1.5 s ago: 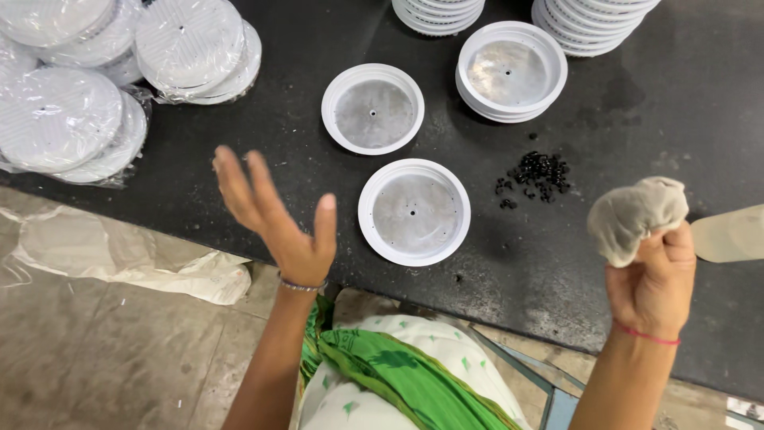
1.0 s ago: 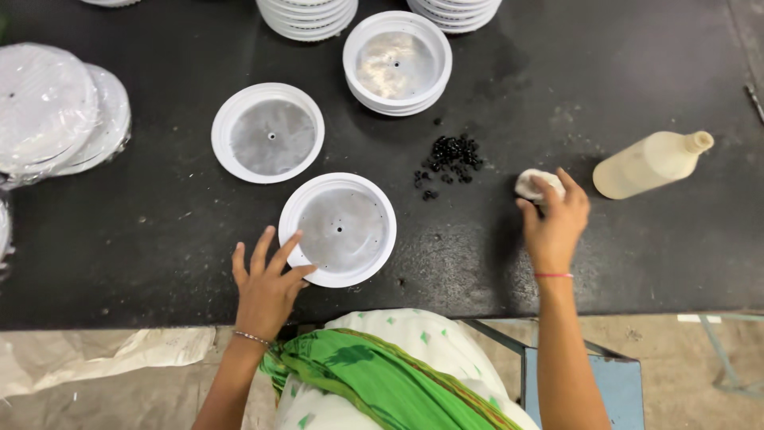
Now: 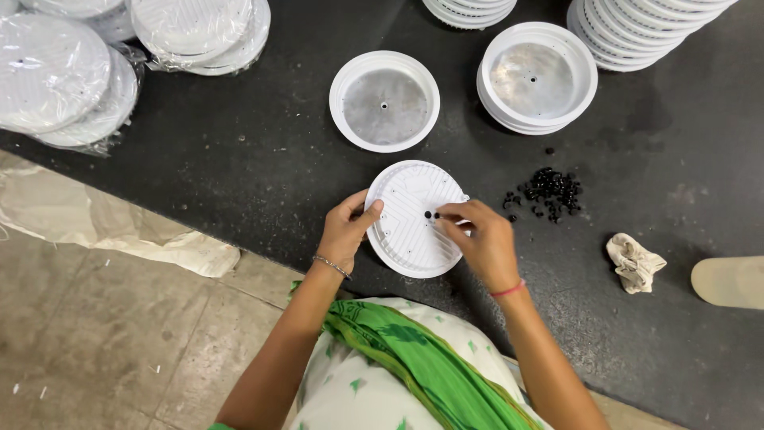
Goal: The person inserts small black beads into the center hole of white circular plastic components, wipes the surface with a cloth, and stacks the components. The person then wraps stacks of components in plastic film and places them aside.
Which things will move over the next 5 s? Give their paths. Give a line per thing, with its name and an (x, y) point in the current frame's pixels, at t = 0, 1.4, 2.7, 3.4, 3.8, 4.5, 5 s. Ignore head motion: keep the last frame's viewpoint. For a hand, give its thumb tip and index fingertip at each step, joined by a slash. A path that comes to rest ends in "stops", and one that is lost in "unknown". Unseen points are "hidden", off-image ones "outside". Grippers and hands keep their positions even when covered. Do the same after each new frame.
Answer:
crumpled off-white cloth: (634, 263) (634, 263) (610, 248) (371, 198) (381, 118) (313, 112) (294, 126)
white round plastic housing with metal plate: (418, 219) (545, 64) (524, 69) stops
white round plastic housing with metal plate: (384, 102) (384, 102) (366, 127) (341, 156) (344, 153) (336, 147) (333, 146)
left hand: (381, 207)/(382, 196) (516, 121)/(528, 115) (354, 179)/(368, 172) (365, 173)/(367, 137) (371, 179)/(372, 142) (367, 174)/(367, 137) (363, 169)/(361, 137)
right hand: (442, 224)/(443, 212) (520, 250)/(525, 243) (606, 260)/(613, 246) (366, 212)/(368, 199) (388, 125)/(377, 117) (327, 120)/(326, 105) (311, 129)/(305, 115)

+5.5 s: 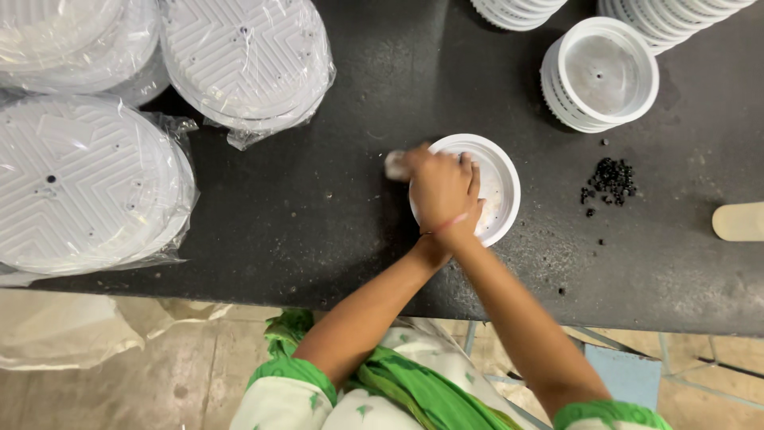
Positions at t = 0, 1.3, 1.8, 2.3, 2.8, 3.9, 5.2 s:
crumpled off-white cloth: (398, 165) (475, 252) (619, 279) (651, 255) stops
white round plastic housing with metal plate: (466, 191) (459, 183) (468, 187) (481, 182) (458, 200) (463, 209) (496, 207)
small black bead: hidden hidden hidden hidden hidden (486, 211) (515, 217)
left hand: (482, 202)/(474, 166) (427, 144)/(442, 132) (443, 202)/(450, 162) (490, 234)/(498, 221) (441, 185)/(436, 178) (442, 208)/(433, 195) (489, 219)/(484, 185)
right hand: (429, 173)/(418, 161) (495, 263)/(472, 257) (639, 296)/(633, 285) (630, 257)/(638, 249) (600, 244)/(605, 240) (490, 220)/(488, 206) (533, 219)/(567, 147)

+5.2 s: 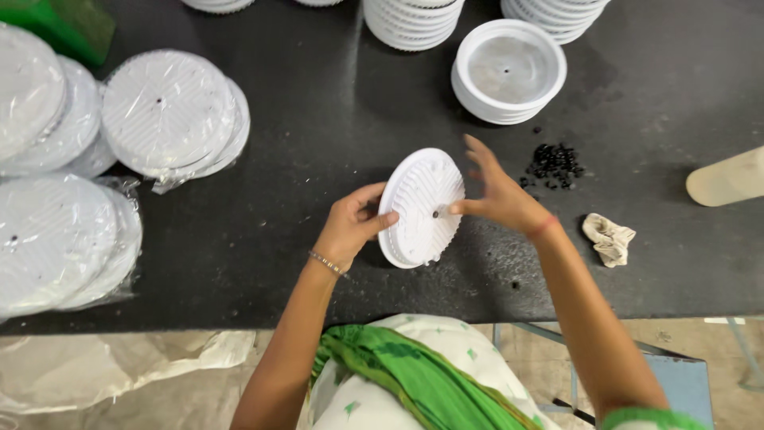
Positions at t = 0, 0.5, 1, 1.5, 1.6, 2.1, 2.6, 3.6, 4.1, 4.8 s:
white round plastic housing with metal plate: (423, 208) (449, 218) (498, 146) (521, 57) (519, 60) stops
white round plastic housing with metal plate: (167, 107) (167, 107) (167, 107) (167, 107) (167, 107) (167, 107) (179, 102) (375, 186) (381, 210) (370, 193)
white round plastic housing with metal plate: hidden hidden hidden hidden hidden hidden hidden (345, 198) (353, 219) (340, 200)
clear plastic bag: (168, 112) (168, 112) (168, 112) (168, 112) (168, 112) (168, 112) (180, 106) (366, 189) (362, 205) (357, 190)
small black bead: (436, 214) (458, 230) hidden hidden hidden hidden hidden hidden hidden hidden
left hand: (396, 218)/(393, 187) (422, 238)/(423, 203) (460, 179)/(472, 155) (504, 105)/(526, 92) (515, 106)/(526, 95) (378, 93)/(366, 54) (138, 107)/(117, 107) (352, 161)/(339, 130) (366, 207)/(348, 185) (333, 166)/(323, 150)
right hand: (451, 212)/(470, 137) (522, 252)/(527, 229) (523, 250)/(518, 241) (528, 250)/(523, 242) (532, 250)/(527, 241) (538, 233)/(535, 232) (267, 135)/(269, 120) (355, 205)/(382, 145) (380, 191)/(366, 170) (391, 175)/(393, 147)

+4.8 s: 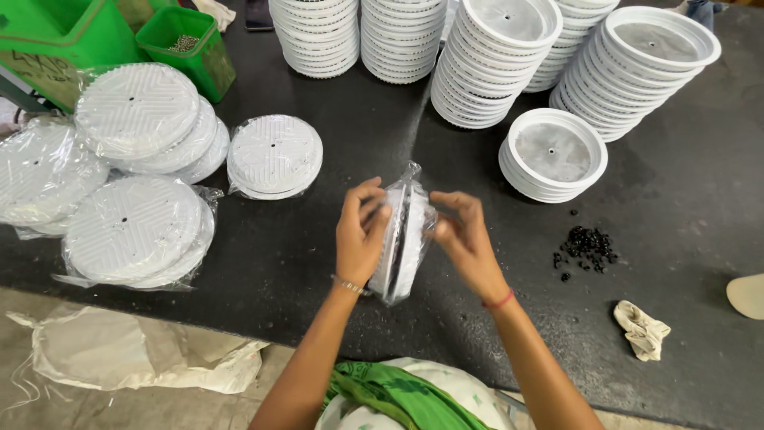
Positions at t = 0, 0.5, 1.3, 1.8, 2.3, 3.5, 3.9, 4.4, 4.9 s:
white round plastic housing with metal plate: (413, 239) (405, 237) (455, 241) (441, 245) (460, 257) (457, 260) (454, 283) (463, 282) (502, 228)
white round plastic housing with metal plate: (388, 239) (383, 242) (428, 238) hidden hidden hidden hidden hidden hidden
clear plastic bag: (402, 234) (391, 233) (443, 234) (439, 245) (459, 260) (491, 274) (476, 291) (402, 276) (406, 287)
left hand: (387, 209)/(381, 195) (393, 260)/(386, 231) (426, 211)/(425, 207) (491, 227)/(490, 221) (507, 227)/(501, 224) (433, 195)/(424, 197) (435, 228)/(435, 237) (356, 230)/(360, 236) (385, 321)/(386, 291)
right hand: (436, 225)/(441, 202) (409, 251)/(405, 233) (493, 234)/(498, 227) (490, 255)/(496, 249) (528, 292)/(536, 288) (521, 295)/(516, 285) (507, 305)/(507, 294) (521, 293)/(515, 293) (546, 264)/(542, 262)

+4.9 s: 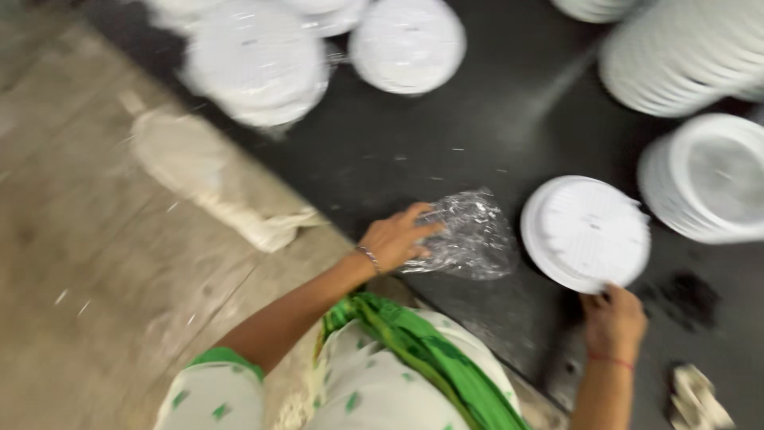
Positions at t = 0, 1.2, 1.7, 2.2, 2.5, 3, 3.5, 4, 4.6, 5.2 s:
white round plastic housing with metal plate: (590, 229) (558, 218) (558, 218) (558, 218) (558, 218) (558, 218) (549, 246) (550, 255) stops
white round plastic housing with metal plate: hidden (508, 252) (508, 252) (508, 252) (508, 252) (508, 252) (518, 295) hidden hidden hidden
small black bead: hidden hidden hidden hidden (619, 293) (595, 310) (608, 308) (566, 253) stops
left hand: (428, 255)/(443, 229) (314, 154)/(314, 156) unknown
right hand: (613, 287)/(610, 283) (576, 361)/(561, 358) (560, 330)/(555, 331) (620, 308)/(629, 307) (616, 300)/(624, 301) (596, 313)/(601, 310) (606, 312)/(616, 306) (566, 261)/(572, 249) (564, 261)/(569, 250) (564, 258)/(602, 202)

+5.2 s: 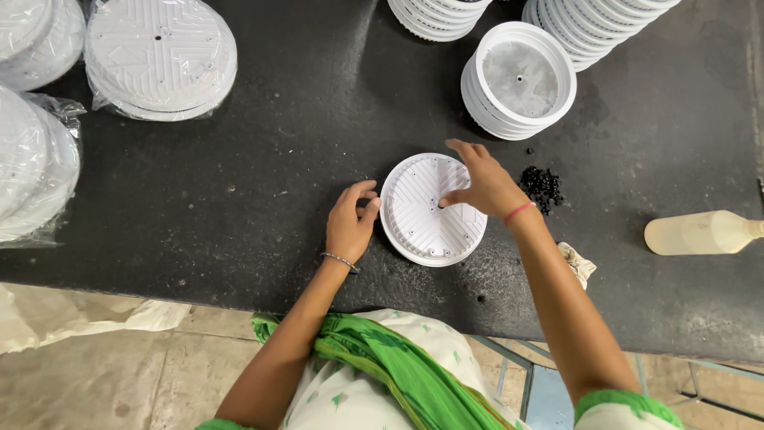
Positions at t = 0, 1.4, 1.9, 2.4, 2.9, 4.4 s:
white round plastic housing with metal plate: (434, 208) (433, 207) (476, 227) (320, 205) (296, 193) (424, 160)
small black bead: (441, 205) (438, 205) (477, 229) (319, 205) (295, 194) hidden
left hand: (378, 199)/(372, 182) (397, 212)/(390, 196) (376, 226)/(376, 215) (256, 204)/(286, 181) (234, 205)/(261, 182) (359, 165)/(388, 150)
right hand: (443, 206)/(450, 141) (494, 223)/(484, 215) (536, 239)/(524, 227) (350, 303)/(323, 292) (379, 302)/(369, 292) (458, 185)/(452, 192)

